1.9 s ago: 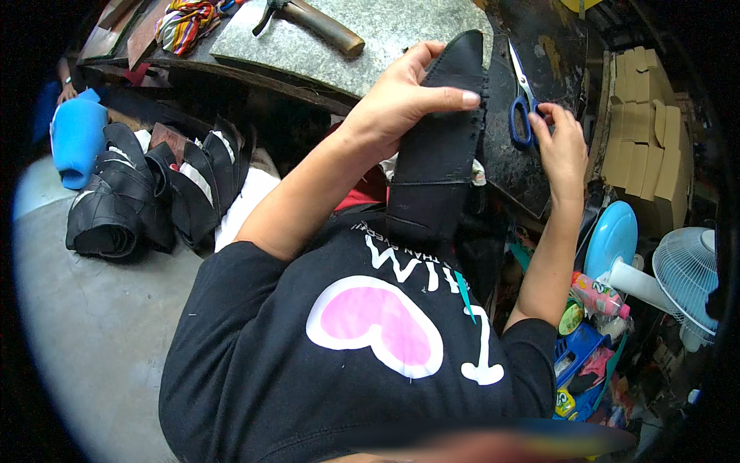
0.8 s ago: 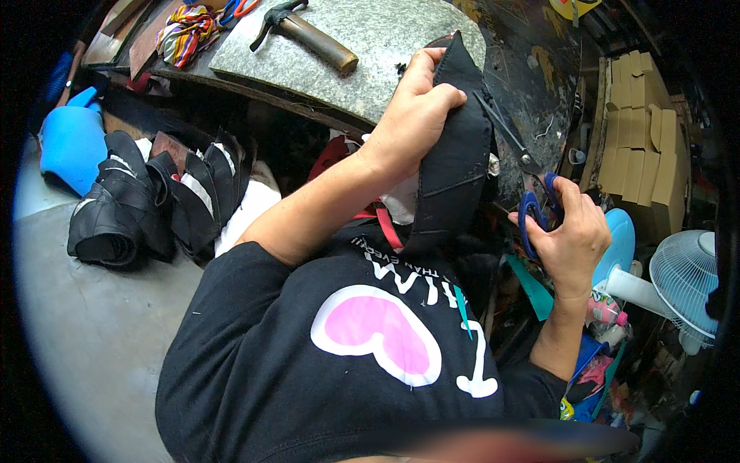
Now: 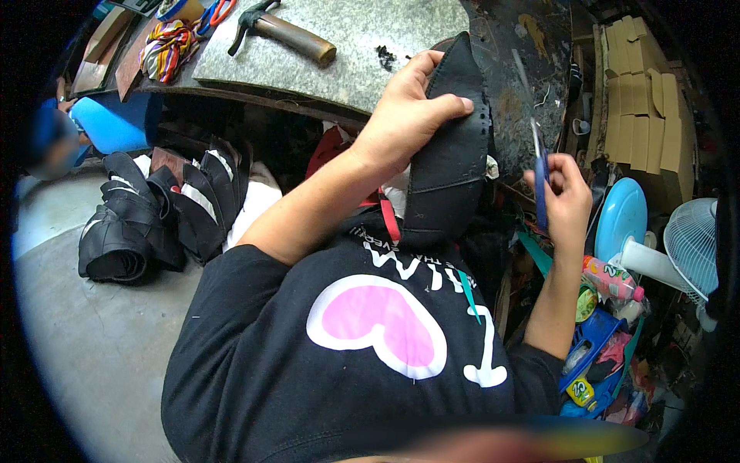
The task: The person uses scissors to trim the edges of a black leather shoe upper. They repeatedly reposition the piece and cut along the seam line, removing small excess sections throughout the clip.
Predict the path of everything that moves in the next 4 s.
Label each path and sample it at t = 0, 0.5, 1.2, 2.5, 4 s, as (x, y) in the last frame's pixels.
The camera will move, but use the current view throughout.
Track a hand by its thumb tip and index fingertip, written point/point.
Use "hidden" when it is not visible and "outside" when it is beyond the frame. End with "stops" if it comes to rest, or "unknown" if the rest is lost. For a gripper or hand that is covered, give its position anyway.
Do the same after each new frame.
black leather shoe upper: (451, 150) (427, 149) (439, 158) (440, 167) (444, 135)
left hand: (471, 103)/(463, 68) (439, 95)/(447, 67) (468, 147)/(433, 101) (453, 118)/(459, 108) (424, 82)/(436, 84)
right hand: (529, 174)/(544, 168) (509, 124)/(517, 110) (484, 129)/(487, 115) (480, 120)/(478, 115) (488, 119)/(486, 86)

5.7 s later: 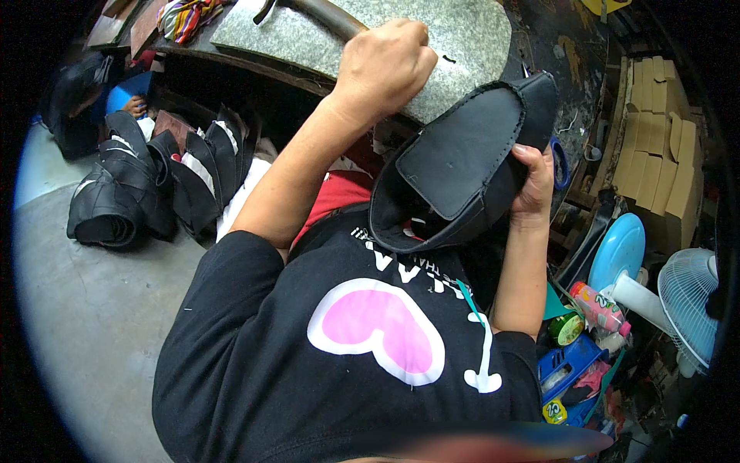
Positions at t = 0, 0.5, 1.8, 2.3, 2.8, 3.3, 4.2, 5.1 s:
black leather shoe upper: (462, 162) (467, 169) (480, 187) (466, 171) (474, 184) (466, 171) (473, 187) (461, 153)
blue-handled scissors: (558, 160) (558, 160) (558, 160) (558, 160) (558, 160) (558, 160) (558, 160) (540, 145)
left hand: (431, 49)/(421, 43) (466, 104)/(463, 93) (494, 127)/(494, 118) (444, 80)/(437, 77) (493, 134)/(507, 112) (455, 72)/(449, 71) (495, 134)/(495, 120) (479, 117)/(466, 98)
right hand: (518, 151)/(517, 109) (516, 154)/(514, 109) (509, 129)/(513, 107) (527, 143)/(522, 115) (529, 131)/(516, 112) (527, 143)/(520, 120) (524, 139)/(508, 120) (542, 158)/(558, 150)

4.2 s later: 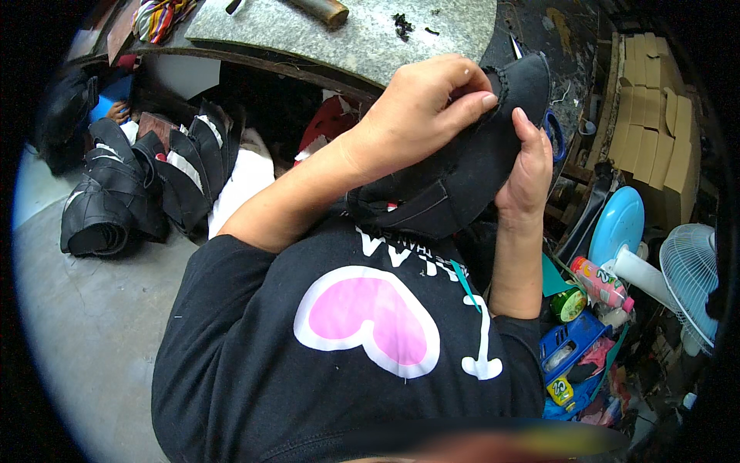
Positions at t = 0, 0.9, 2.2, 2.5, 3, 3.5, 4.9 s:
black leather shoe upper: (465, 162) (450, 127) (452, 148) (450, 146) (450, 149) stops
blue-handled scissors: (553, 130) (533, 117) (511, 170) (510, 166) (514, 169) (514, 170) (521, 160)
left hand: (485, 104)/(485, 91) (467, 88)/(452, 69) (466, 93)/(462, 86) (468, 97)/(462, 88) (469, 100)/(463, 88) (466, 99)/(459, 91) (469, 107)/(462, 95)
right hand: (516, 110)/(498, 90) (536, 130)/(552, 121) (561, 224)/(491, 216) (556, 221)/(489, 208) (549, 219)/(493, 216) (560, 218)/(496, 214) (564, 197)/(507, 214)

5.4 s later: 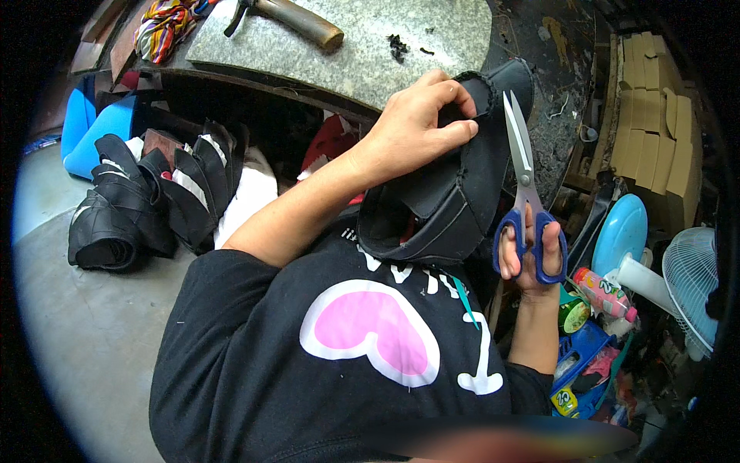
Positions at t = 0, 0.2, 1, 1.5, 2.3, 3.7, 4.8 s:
black leather shoe upper: (446, 176) (448, 177) (448, 182) (442, 192) (445, 188) (443, 184) (438, 171)
blue-handled scissors: (525, 182) (524, 185) (534, 189) (525, 177) (536, 202) (539, 130) hidden
left hand: (468, 127)/(462, 112) (469, 132)/(463, 113) (462, 137)/(462, 118) (462, 151)/(466, 129) (464, 148)/(468, 126) (475, 140)/(467, 112) (447, 108)/(443, 90)
right hand: (563, 223)/(507, 232) (564, 220)/(512, 235) (578, 215)/(529, 241) (563, 213)/(514, 231) (576, 232)/(528, 251) (538, 148)/(550, 153) (493, 112)/(485, 87)

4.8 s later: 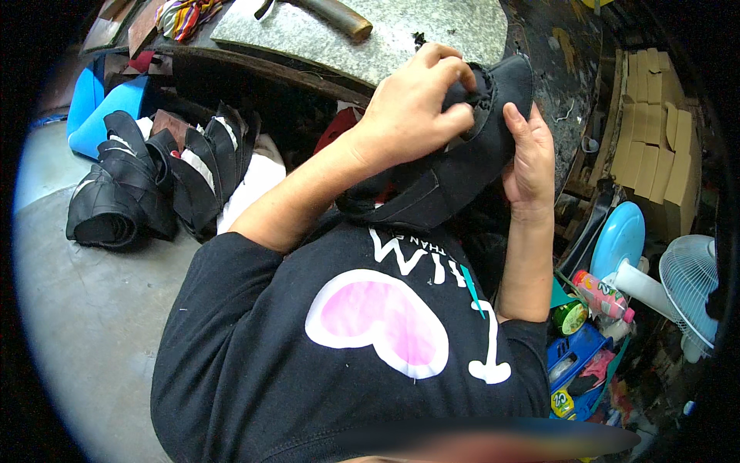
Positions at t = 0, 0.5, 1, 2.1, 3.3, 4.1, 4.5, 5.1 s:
black leather shoe upper: (453, 160) (440, 157) (431, 142) (435, 146) (443, 60) (427, 61) (436, 66) (435, 58)
left hand: (465, 102)/(463, 85) (451, 94)/(452, 73) (433, 83)/(435, 68) (439, 90)/(446, 78) (462, 97)/(494, 75) (483, 83)/(497, 70) (499, 86)/(500, 72) (488, 93)/(501, 78)
right hand: (507, 108)/(500, 86) (492, 101)/(478, 87) (498, 77)/(480, 70) (478, 78)/(464, 66) (532, 102)/(530, 85) (513, 112)/(514, 90) (520, 109)/(516, 91) (513, 111)/(513, 94)

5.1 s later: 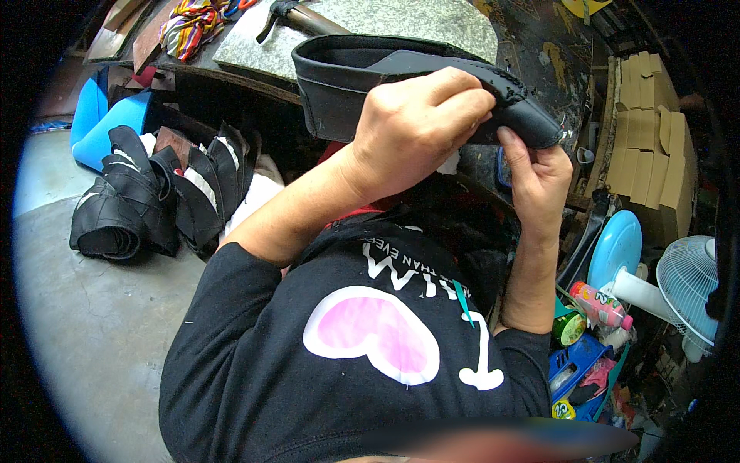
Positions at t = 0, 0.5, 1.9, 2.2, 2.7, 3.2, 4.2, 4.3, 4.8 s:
black leather shoe upper: (425, 83) (424, 92) (422, 169) (426, 166) (433, 164) (437, 172) (445, 172) (447, 170) (457, 178)
left hand: (476, 116)/(487, 101) (487, 120)/(488, 108) (448, 108)/(457, 65) (461, 107)/(469, 97) (425, 75)/(428, 71) (458, 80)/(474, 79) (467, 84)/(474, 76) (468, 93)/(478, 71) (491, 117)/(495, 86)
right hand: (501, 132)/(501, 114) (493, 143)/(492, 130) (504, 107)/(505, 85) (499, 104)/(500, 84) (510, 103)/(507, 90) (520, 94)/(507, 76) (475, 142)/(492, 107) (480, 140)/(499, 107) (491, 150)/(504, 111)

